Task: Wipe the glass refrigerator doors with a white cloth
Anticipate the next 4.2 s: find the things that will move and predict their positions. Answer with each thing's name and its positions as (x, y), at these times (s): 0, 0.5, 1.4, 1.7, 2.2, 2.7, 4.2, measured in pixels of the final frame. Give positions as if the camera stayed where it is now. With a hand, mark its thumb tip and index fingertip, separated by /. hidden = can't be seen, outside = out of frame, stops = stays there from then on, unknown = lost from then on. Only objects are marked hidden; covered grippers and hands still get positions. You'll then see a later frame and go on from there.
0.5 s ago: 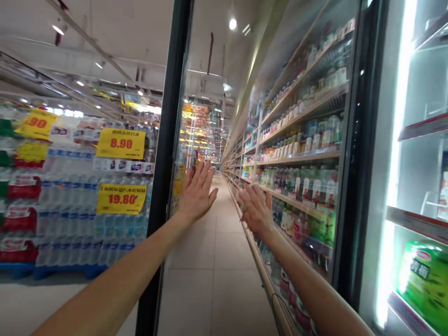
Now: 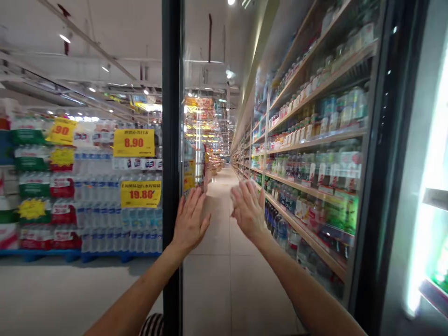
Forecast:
white cloth: (242, 198) (213, 209) (243, 218) (246, 235) (277, 223) (291, 234) (321, 232)
left hand: (208, 212)/(206, 192) (185, 241)/(181, 221) (211, 253)/(210, 233) (216, 249)/(215, 231) (215, 249)/(215, 231) (227, 249)/(226, 231) (247, 244)/(248, 227)
right hand: (234, 207)/(229, 192) (206, 231)/(195, 220) (235, 235)/(230, 221) (240, 241)/(235, 229) (266, 235)/(267, 220) (282, 240)/(287, 224) (316, 235)/(320, 220)

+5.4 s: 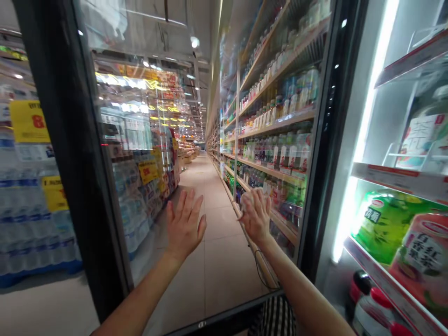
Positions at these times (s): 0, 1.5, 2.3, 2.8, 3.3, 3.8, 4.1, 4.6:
white cloth: (252, 204) (251, 187) (179, 212) (146, 184) (135, 159) (169, 151) (193, 150) (248, 162)
left hand: (205, 215)/(204, 196) (201, 216)/(202, 199) (144, 226)/(127, 205) (111, 231)/(80, 209) (95, 222)/(54, 197) (118, 202)/(86, 172) (146, 187)/(129, 159) (167, 184)/(155, 158)
right hand: (253, 208)/(252, 193) (248, 191)/(246, 175) (177, 212)/(164, 202) (139, 206)/(122, 191) (123, 185)/(103, 167) (164, 166)/(150, 144) (186, 168)/(176, 146) (240, 167)/(245, 149)

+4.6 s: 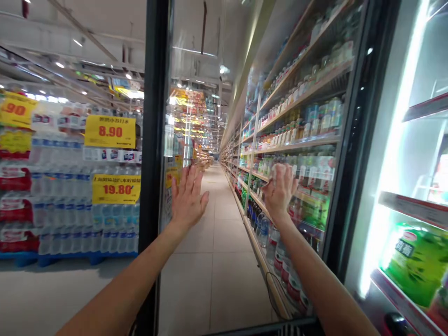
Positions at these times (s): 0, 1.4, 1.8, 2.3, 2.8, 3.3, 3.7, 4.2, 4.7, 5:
white cloth: (277, 180) (299, 173) (314, 165) (301, 162) (286, 172) (261, 172) (255, 174) (217, 149) (192, 134) (253, 194)
left hand: (209, 192)/(206, 171) (227, 177)/(227, 156) (227, 179)/(227, 158) (226, 179)/(226, 158) (227, 180)/(227, 159) (225, 181)/(226, 162) (255, 191)/(258, 176) (226, 161)/(226, 147) (208, 146)/(205, 130) (244, 197)/(257, 189)
right hand: (269, 184)/(275, 169) (299, 177)/(302, 162) (308, 170)/(315, 155) (296, 167)/(303, 150) (281, 178)/(288, 161) (261, 177)/(266, 158) (251, 194)/(262, 172) (277, 183)/(287, 167) stops

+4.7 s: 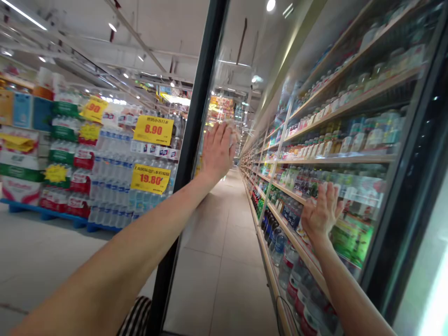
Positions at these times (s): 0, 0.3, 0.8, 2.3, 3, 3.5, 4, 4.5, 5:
white cloth: (227, 139) (280, 207) (287, 196) (223, 158) (265, 242) (270, 228) (274, 184) (266, 176) (234, 190)
left hand: (240, 151)/(239, 136) (269, 208)/(284, 202) (281, 201)/(295, 196) (229, 175)/(235, 161) (259, 244)/(273, 239) (265, 236)/(280, 232) (271, 204)/(284, 196) (265, 201)/(277, 192) (230, 208)/(241, 201)
right hand: (308, 200)/(320, 185) (308, 201)/(320, 185) (308, 201)/(320, 186) (312, 203)/(319, 188) (307, 210)/(315, 194) (306, 211)/(314, 196) stops

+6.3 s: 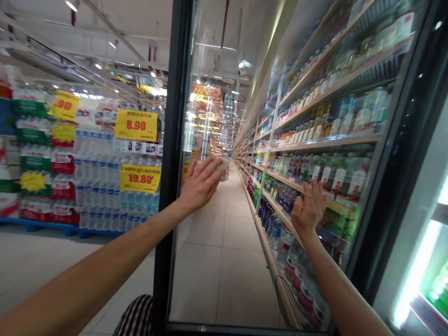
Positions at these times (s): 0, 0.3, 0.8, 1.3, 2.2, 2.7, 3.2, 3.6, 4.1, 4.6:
white cloth: (220, 169) (237, 215) (235, 174) (228, 165) (247, 216) (249, 198) (259, 197) (258, 224) (266, 209) (264, 171)
left hand: (218, 191)/(229, 181) (228, 217)/(242, 212) (237, 194)/(249, 185) (228, 183)/(239, 174) (237, 220)/(251, 216) (243, 208)/(257, 203) (250, 209)/(265, 205) (249, 230)/(264, 227) (260, 221)/(274, 217) (261, 199)/(276, 191)
right hand: (299, 198)/(304, 183) (300, 199)/(308, 182) (300, 199)/(317, 183) (299, 198)/(315, 182) (299, 197)/(307, 180) (300, 198)/(307, 181) (298, 198)/(305, 182) (298, 198)/(305, 181) stops

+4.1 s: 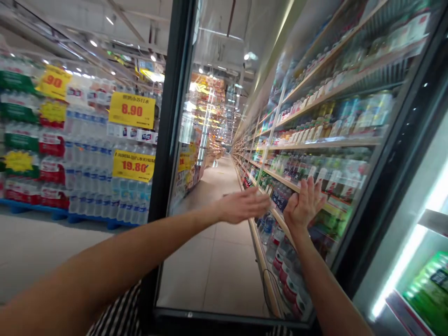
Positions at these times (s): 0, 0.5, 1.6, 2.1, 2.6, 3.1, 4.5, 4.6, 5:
white cloth: (260, 203) (262, 165) (208, 228) (230, 182) (247, 155) (261, 178) (256, 166) (248, 171) (258, 190)
left hand: (253, 214)/(269, 211) (256, 193)/(273, 186) (204, 230)/(218, 227) (223, 202)/(239, 197) (243, 183)/(259, 174) (253, 192)/(269, 186) (252, 189)/(263, 166) (242, 197)/(247, 172) (219, 212)/(222, 192)
right hand: (295, 195)/(304, 178) (296, 195)/(306, 179) (295, 195)/(303, 180) (295, 195)/(303, 180) (295, 195)/(304, 180) (297, 195)/(305, 180) (258, 195)/(262, 173) (245, 187)/(249, 167) (255, 200)/(253, 186)

